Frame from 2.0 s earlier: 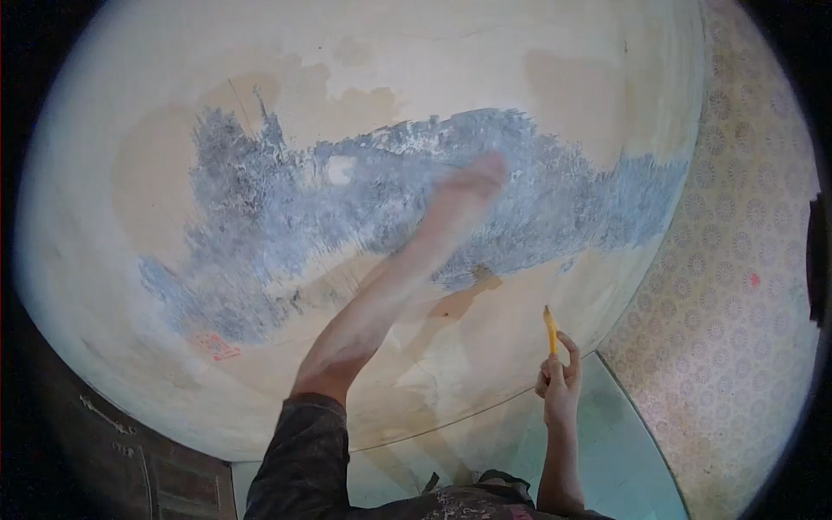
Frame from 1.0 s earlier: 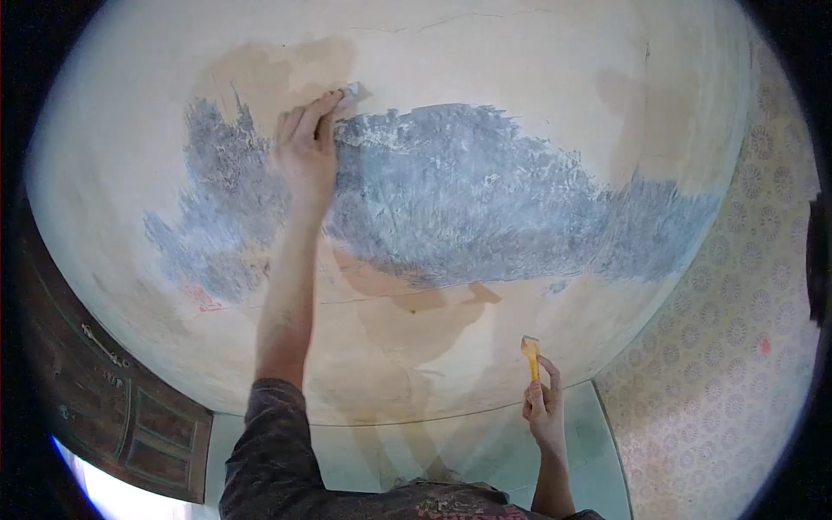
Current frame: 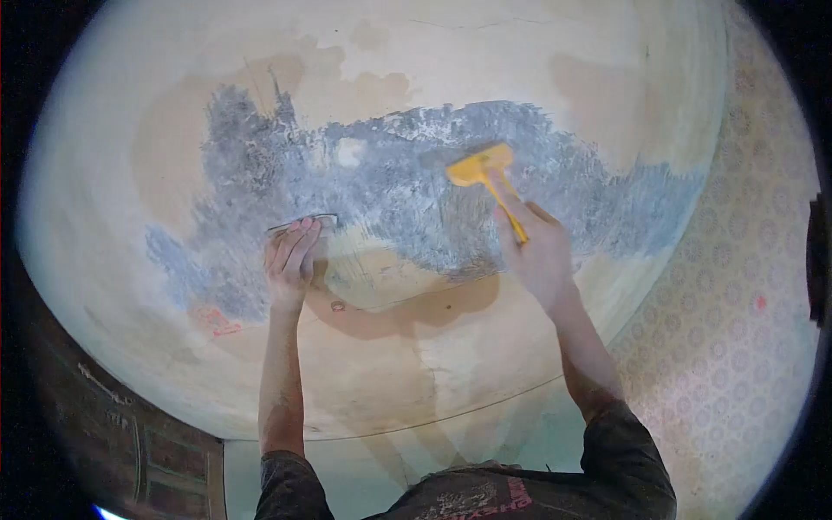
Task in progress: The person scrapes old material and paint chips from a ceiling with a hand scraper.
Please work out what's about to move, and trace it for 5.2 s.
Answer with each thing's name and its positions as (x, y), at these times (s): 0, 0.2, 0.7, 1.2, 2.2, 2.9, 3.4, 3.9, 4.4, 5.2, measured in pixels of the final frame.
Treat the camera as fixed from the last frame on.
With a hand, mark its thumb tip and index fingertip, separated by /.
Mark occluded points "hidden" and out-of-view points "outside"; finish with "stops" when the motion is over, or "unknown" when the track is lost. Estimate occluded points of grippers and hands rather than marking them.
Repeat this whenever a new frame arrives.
yellow hand scraper: (486, 177) (478, 168) (476, 165) (461, 152) (388, 165) (372, 144) (375, 145) (381, 164) (374, 160) (367, 184)
folded piece of sandpaper: (309, 225) (309, 224) (310, 229) (311, 228) (305, 233) (306, 233) (307, 234) (306, 235) (307, 235) (253, 265)
left hand: (307, 242)/(314, 227) (306, 246)/(315, 230) (312, 249)/(317, 234) (317, 249)/(321, 237) (313, 253)/(318, 239) (309, 255)/(316, 241) (313, 255)/(318, 241) (312, 258)/(317, 243) (315, 257)/(320, 243) (253, 264)/(257, 255)
right hand: (508, 222)/(499, 182) (476, 212)/(469, 170) (479, 204)/(471, 160) (455, 199)/(453, 154) (388, 205)/(380, 164) (370, 183)/(367, 140) (372, 188)/(368, 146) (379, 195)/(374, 153) (375, 196)/(370, 154) (366, 228)/(357, 184)

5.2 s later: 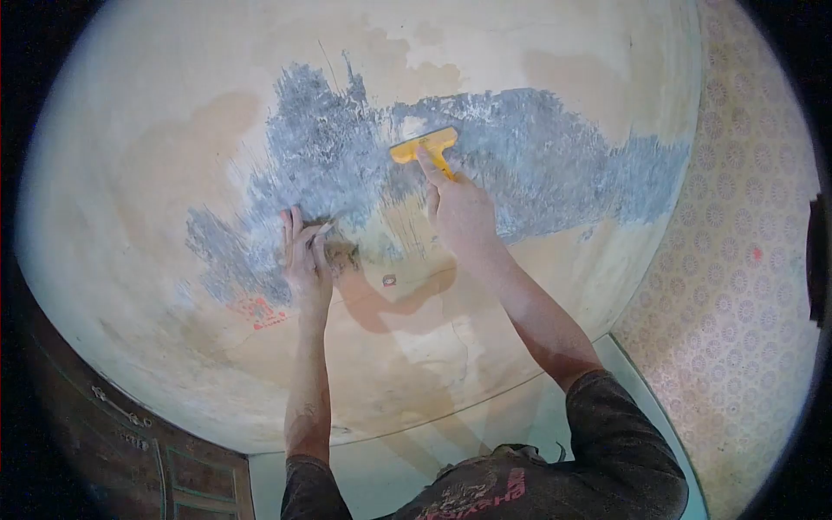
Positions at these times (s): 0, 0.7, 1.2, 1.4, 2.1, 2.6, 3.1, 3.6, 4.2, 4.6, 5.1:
yellow hand scraper: (433, 153) (429, 160) (426, 160) (425, 151) (420, 140) (438, 193) (513, 418) (483, 289) (439, 262) (438, 261) (441, 235)
folded piece of sandpaper: (320, 235) (332, 253) (332, 254) (332, 256) (331, 264) (350, 285) (426, 426) (377, 365) (329, 315) stops
left hand: (321, 234)/(323, 225) (335, 249)/(334, 240) (338, 253)/(333, 245) (342, 256)/(337, 247) (336, 254)/(337, 243) (358, 270)/(350, 251) (432, 415)/(431, 421) (383, 353)/(375, 337) (332, 305)/(315, 281) stops
right hand: (433, 191)/(424, 154) (427, 196)/(418, 157) (427, 197)/(417, 155) (425, 191)/(417, 153) (422, 182)/(409, 147) (444, 229)/(430, 194) (512, 418)/(510, 412) (489, 312)/(486, 288) (437, 287)/(439, 261) (432, 285)/(436, 259) (439, 260)/(439, 233)

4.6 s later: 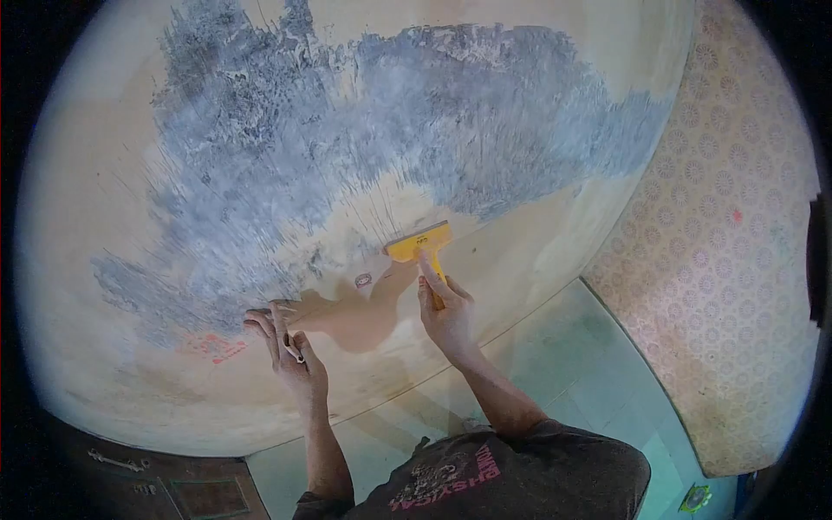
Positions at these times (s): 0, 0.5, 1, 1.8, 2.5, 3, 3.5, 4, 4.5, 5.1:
yellow hand scraper: (426, 252) (432, 222) (438, 247) (440, 244) (434, 247) (474, 340) (463, 390) (453, 418) (475, 355) (420, 185)
folded piece of sandpaper: (294, 351) (299, 345) (300, 342) (303, 340) (303, 341) (334, 387) (449, 421) (449, 428) (469, 383) (387, 225)
left hand: (296, 338)/(269, 304) (300, 331)/(275, 303) (302, 330)/(276, 303) (303, 328)/(276, 302) (308, 327)/(278, 302) (341, 375)/(341, 366) (462, 411)/(468, 415) (461, 417)/(465, 430) (486, 368)/(476, 375) (397, 197)/(422, 203)
right hand: (422, 283)/(425, 252) (431, 255)/(430, 222) (438, 279)/(436, 251) (436, 275)/(435, 246) (436, 283)/(432, 252) (482, 356)/(478, 333) (474, 411)/(476, 382) (470, 434)/(460, 411) (491, 387)/(485, 351) (435, 256)/(434, 183)

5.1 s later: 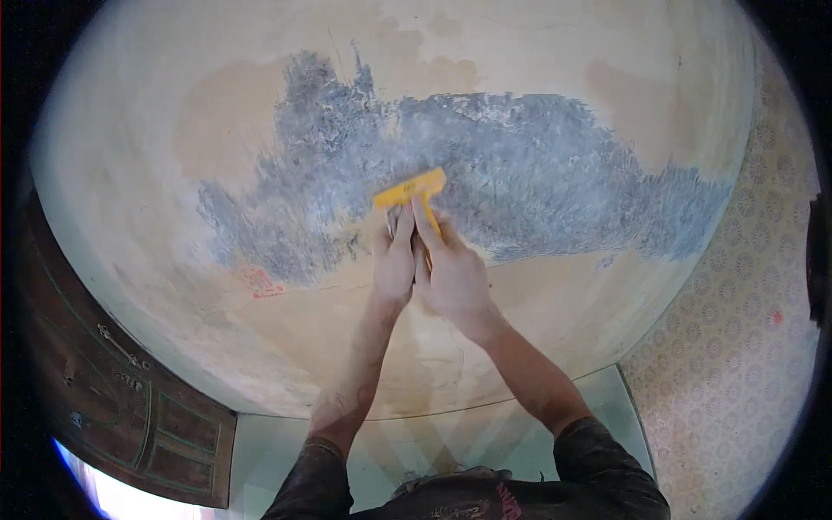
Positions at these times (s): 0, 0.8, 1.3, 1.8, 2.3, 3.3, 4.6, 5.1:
yellow hand scraper: (419, 199) (383, 161) (371, 155) (403, 156) (404, 157) (389, 180) (375, 144) (357, 157)
folded piece of sandpaper: (393, 220) (357, 173) (345, 165) (382, 162) (381, 162) (364, 187) (349, 152) (327, 158)
left hand: (402, 203)/(421, 213) (369, 160)/(385, 182) (361, 156)/(376, 173) (393, 149)/(405, 171) (394, 147)/(404, 174) (376, 173)/(380, 171) (368, 149)/(383, 165) (345, 146)/(359, 157)
right hand: (420, 251)/(424, 198) (383, 203)/(386, 154) (367, 199)/(375, 151) (399, 187)/(408, 143) (404, 193)/(409, 146) (386, 221)/(393, 174) (370, 188)/(377, 141) (350, 192)/(360, 146)

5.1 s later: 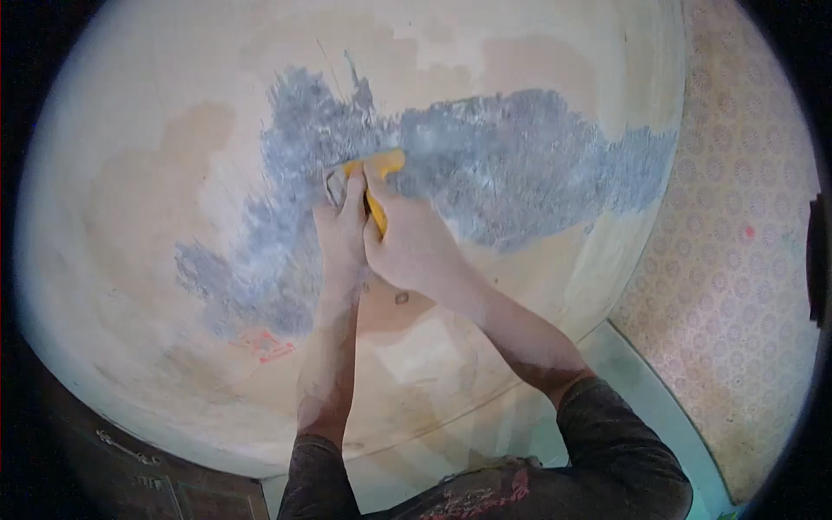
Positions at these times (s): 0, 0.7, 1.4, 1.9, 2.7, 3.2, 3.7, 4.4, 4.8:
yellow hand scraper: (372, 179) (389, 198) (432, 133) (449, 152) (528, 424) (538, 436) (522, 403) (573, 194) (573, 172)
folded piece of sandpaper: (335, 187) (359, 207) (400, 142) (413, 158) (512, 432) (520, 448) (509, 416) (566, 203) (563, 176)
left hand: (356, 169)/(370, 180) (368, 183)/(382, 185) (417, 137)/(431, 152) (435, 148)/(441, 157) (527, 425)/(526, 434) (533, 441)/(537, 446) (517, 407)/(525, 412) (576, 193)/(575, 212) (570, 160)/(568, 179)
right hand: (375, 220)/(373, 167) (395, 231)/(388, 180) (437, 178)/(438, 131) (453, 187)/(452, 147) (533, 443)/(540, 421) (544, 456)/(546, 468) (533, 420)/(531, 431) (579, 212)/(568, 229) (576, 182)/(566, 202)

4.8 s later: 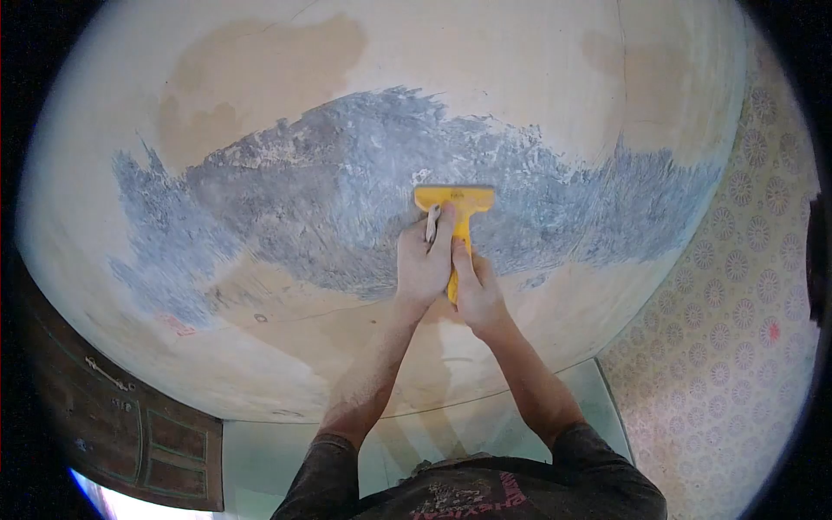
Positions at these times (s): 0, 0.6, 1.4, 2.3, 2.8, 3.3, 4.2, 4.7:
yellow hand scraper: (459, 218) (378, 211) (320, 187) (290, 212) (253, 187) (226, 186) (218, 182) (215, 183)
folded piece of sandpaper: (432, 225) (347, 223) (295, 185) (270, 214) (230, 190) (205, 184) (201, 178) (202, 177)
left hand: (445, 201)/(450, 228) (363, 195)/(389, 216) (304, 172)/(333, 195) (276, 189)/(303, 206) (241, 180)/(266, 197) (213, 170)/(237, 181) (213, 171)/(234, 186) (206, 167)/(231, 187)
right hand: (455, 237)/(439, 261) (382, 241)/(376, 260) (313, 226)/(309, 254) (283, 238)/(283, 264) (246, 225)/(251, 252) (220, 218)/(221, 246) (208, 220)/(213, 244) (206, 216)/(211, 245)

